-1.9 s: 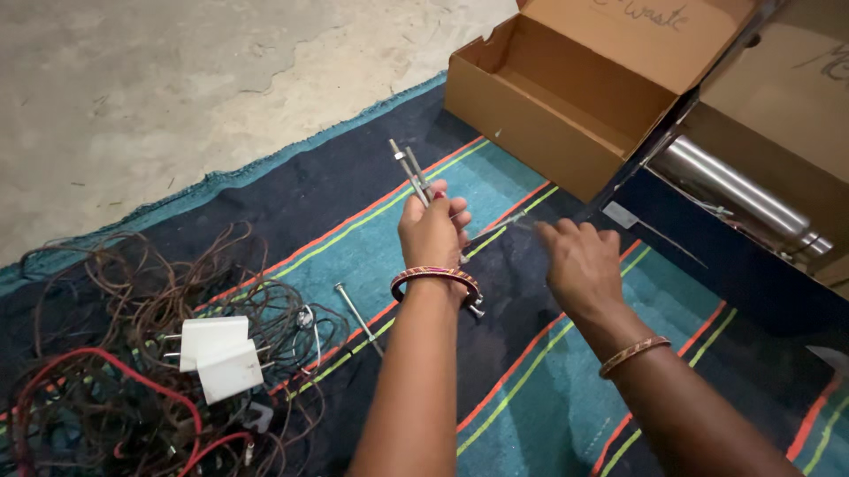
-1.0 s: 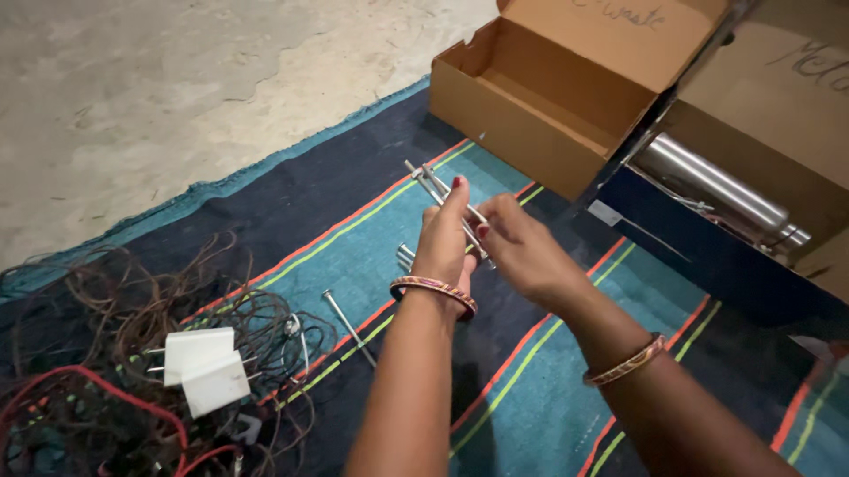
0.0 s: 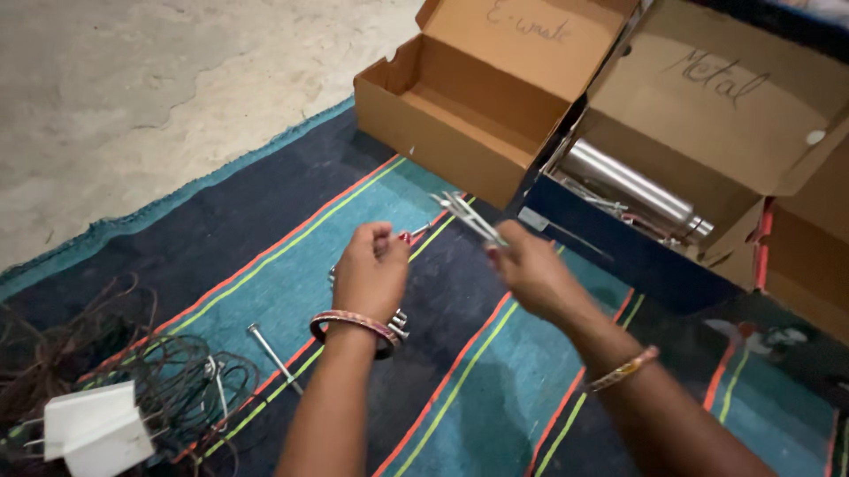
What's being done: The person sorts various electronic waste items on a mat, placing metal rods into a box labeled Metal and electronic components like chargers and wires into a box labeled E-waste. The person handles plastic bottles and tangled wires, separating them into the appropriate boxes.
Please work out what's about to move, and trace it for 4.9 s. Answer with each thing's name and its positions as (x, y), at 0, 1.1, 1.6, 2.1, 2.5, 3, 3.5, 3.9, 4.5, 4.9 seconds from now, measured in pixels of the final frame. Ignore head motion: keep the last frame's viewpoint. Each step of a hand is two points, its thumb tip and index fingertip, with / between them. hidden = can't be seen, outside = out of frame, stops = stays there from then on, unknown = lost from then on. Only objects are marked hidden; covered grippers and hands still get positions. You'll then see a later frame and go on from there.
bunch of long steel bolts: (475, 223) (603, 196) hidden hidden hidden hidden hidden hidden hidden hidden
long steel bolt with nut: (427, 227) (427, 227) (427, 227) (391, 262) (366, 245) (265, 235) (266, 228) (270, 227) (268, 227) (293, 221)
long steel bolt: (275, 358) (275, 358) (275, 358) (275, 358) (275, 358) (275, 358) (275, 358) (273, 352) (387, 271) (448, 285)
bunch of long steel bolts: (395, 322) (395, 322) (395, 322) (395, 322) (395, 322) (395, 322) (395, 322) (395, 322) (399, 248) (465, 266)
left hand: (403, 232)/(388, 224) (362, 225)/(369, 228) (333, 209)/(343, 211) (326, 213)/(334, 216) (341, 226)/(326, 229) (295, 223)/(312, 218) (300, 218)/(323, 218) (303, 214)/(326, 214) (302, 212)/(326, 213) (316, 206)/(336, 211)
right hand: (499, 252)/(498, 253) (640, 206)/(632, 205) (429, 259)/(413, 238) (417, 271)/(421, 264) (400, 263)/(401, 266) (353, 295)/(351, 277) (391, 286)/(386, 270) (297, 355)/(298, 333) (417, 275)/(406, 259) (476, 288)/(474, 282)

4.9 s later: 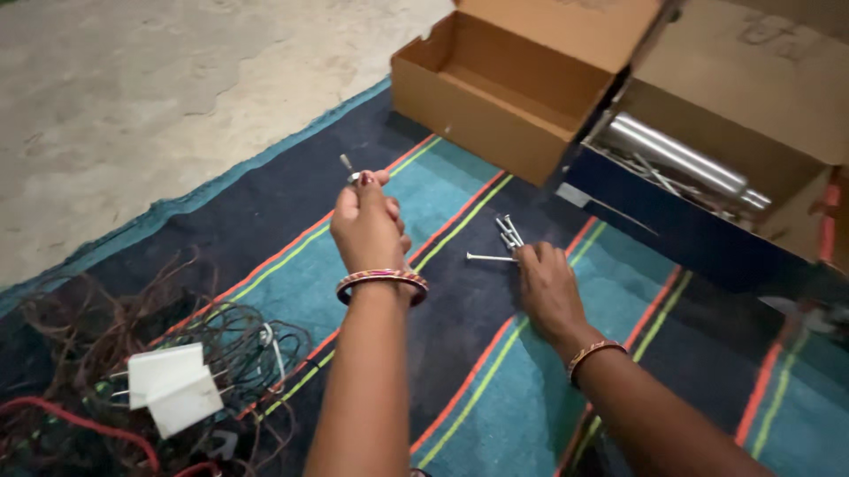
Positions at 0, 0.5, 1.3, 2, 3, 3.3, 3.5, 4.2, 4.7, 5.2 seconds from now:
long steel bolt with nut: (356, 179) (445, 192) (504, 220) hidden hidden hidden hidden hidden hidden hidden
long steel bolt: (495, 258) (581, 236) (581, 236) (581, 236) (581, 236) (581, 236) (581, 236) (559, 230) (540, 225) (546, 221)
bunch of long steel bolts: (513, 238) (592, 274) (551, 232) (592, 212) (696, 160) hidden hidden hidden hidden hidden
long steel bolt with nut: hidden (584, 293) (584, 293) (584, 293) (584, 293) (584, 293) (582, 282) (598, 238) (584, 209) (564, 187)
left hand: (366, 172)/(385, 177) (447, 191)/(461, 193) (517, 230)/(510, 222) (495, 215)/(492, 207) (454, 199)/(458, 201) (452, 198)/(456, 203) (453, 199)/(456, 204) (464, 204)/(465, 198) (509, 242)/(513, 243) (508, 228)/(510, 216)
right hand: (521, 263)/(519, 257) (601, 289)/(601, 283) (549, 259)/(538, 257) (599, 240)/(588, 239) (644, 199)/(636, 193) (561, 271)/(580, 271) (561, 269)/(571, 271) (595, 248)/(590, 260) (560, 192)/(545, 207) (548, 191)/(537, 195)

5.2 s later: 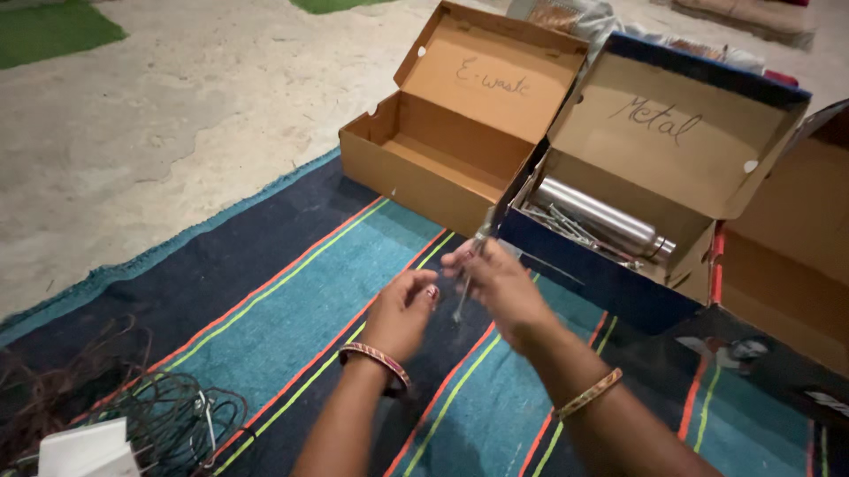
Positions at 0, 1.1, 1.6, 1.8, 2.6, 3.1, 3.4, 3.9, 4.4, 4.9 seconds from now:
long steel bolt with nut: (478, 252) (578, 218) hidden hidden hidden hidden hidden hidden hidden hidden
left hand: (434, 287)/(437, 276) (407, 275)/(410, 270) (408, 270)/(413, 262) (402, 274)/(404, 265) outside outside outside outside unknown
right hand: (466, 255)/(458, 258) (599, 224)/(595, 213) (561, 255)/(553, 239) (541, 288)/(530, 269) outside outside outside outside outside unknown

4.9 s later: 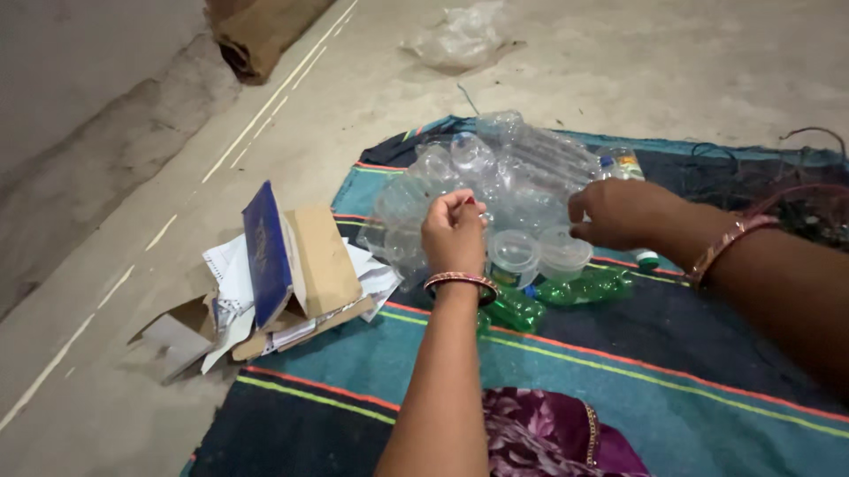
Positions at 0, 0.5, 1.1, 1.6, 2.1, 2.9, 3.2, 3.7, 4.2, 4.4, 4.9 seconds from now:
white plug charger: outside outside outside outside outside outside outside outside (847, 306) outside (828, 306)
white plug charger: (842, 231) (842, 231) (842, 231) (842, 231) (842, 231) (842, 231) (842, 231) (842, 231) (842, 231) (831, 299) (815, 291)
red USB cable: (803, 205) (803, 205) (803, 205) (803, 205) (779, 238) (764, 239) (757, 258) (708, 341) stops
left hand: (468, 204)/(469, 198) (453, 226)/(454, 224) (401, 250)/(402, 244) (438, 240)/(440, 237) (514, 241)/(515, 238) (581, 258)/(584, 251) (686, 292)/(703, 261) (634, 272)/(637, 273) (632, 273)/(637, 274) (633, 272)/(636, 273) (642, 271)/(647, 270)
right hand: (575, 237)/(579, 224) (541, 238)/(538, 220) (516, 258)/(506, 244) (573, 263)/(575, 249) (705, 287)/(697, 261) (746, 269)/(724, 259) (735, 301)/(704, 275) outside (824, 316)/outside (830, 323)/outside (817, 318)/outside

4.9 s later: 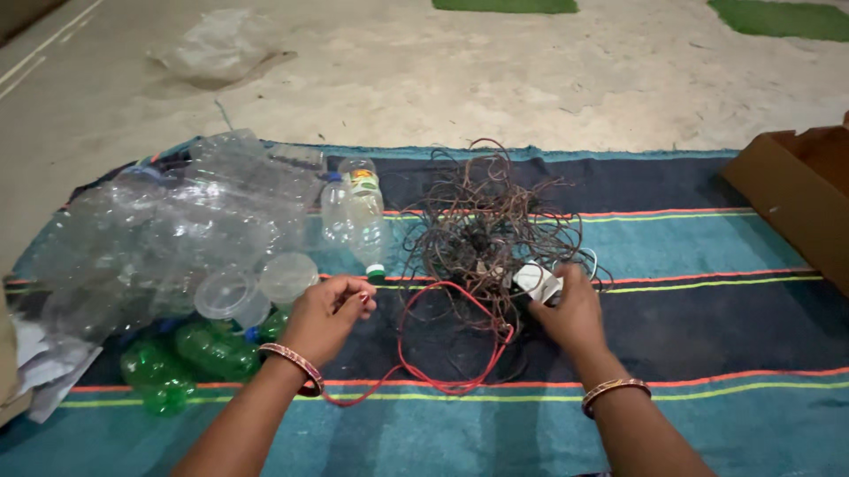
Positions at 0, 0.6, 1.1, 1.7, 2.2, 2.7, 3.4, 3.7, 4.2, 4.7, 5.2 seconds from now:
white plug charger: (548, 288) (553, 296) (553, 293) (553, 289) (605, 311) outside outside outside outside outside hidden
white plug charger: (531, 278) (522, 287) (528, 286) (545, 277) (607, 266) (729, 314) outside outside outside outside outside
left hand: (361, 295)/(371, 292) (391, 279)/(399, 279) (388, 270)/(395, 269) (376, 269)/(383, 268) (388, 267)/(398, 265) (632, 297)/(570, 215) outside outside outside (776, 173)/(767, 178) (737, 175)/(732, 178)
right hand: (535, 302)/(560, 273) (544, 303)/(548, 282) (545, 295)/(529, 262) (554, 299)/(558, 260) (596, 286)/(608, 260) (739, 396)/(733, 263) outside outside outside outside outside

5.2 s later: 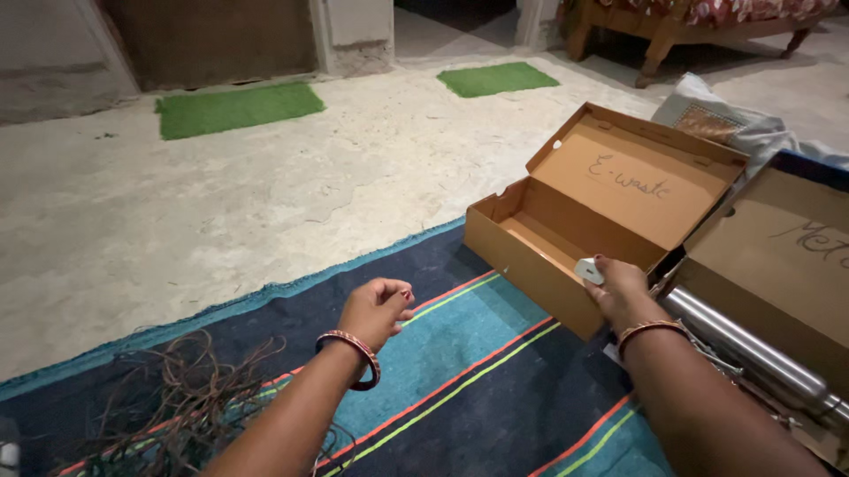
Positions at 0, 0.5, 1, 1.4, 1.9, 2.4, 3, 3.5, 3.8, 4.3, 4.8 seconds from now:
tangle of dark wires: (192, 411) (192, 411) (192, 411) (202, 470) (191, 472) (198, 473) (250, 449) (281, 386) stops
left hand: (406, 293)/(410, 292) (385, 305)/(390, 304) (316, 383)/(307, 356) (257, 411)/(278, 389) (246, 376)/(249, 342) outside/(151, 436) (233, 473)/(197, 406) (235, 437)/(234, 411) (200, 453)/(202, 436) (170, 448)/(174, 422) outside/(213, 467)
right hand: (599, 258)/(599, 259) (581, 264)/(579, 259) (458, 302)/(455, 294) (433, 348)/(427, 336) (370, 399)/(365, 387) outside/(304, 472) (340, 465)/(347, 426) (393, 392)/(397, 359) (326, 413)/(315, 404) (338, 430)/(346, 415) (388, 431)/(401, 411)

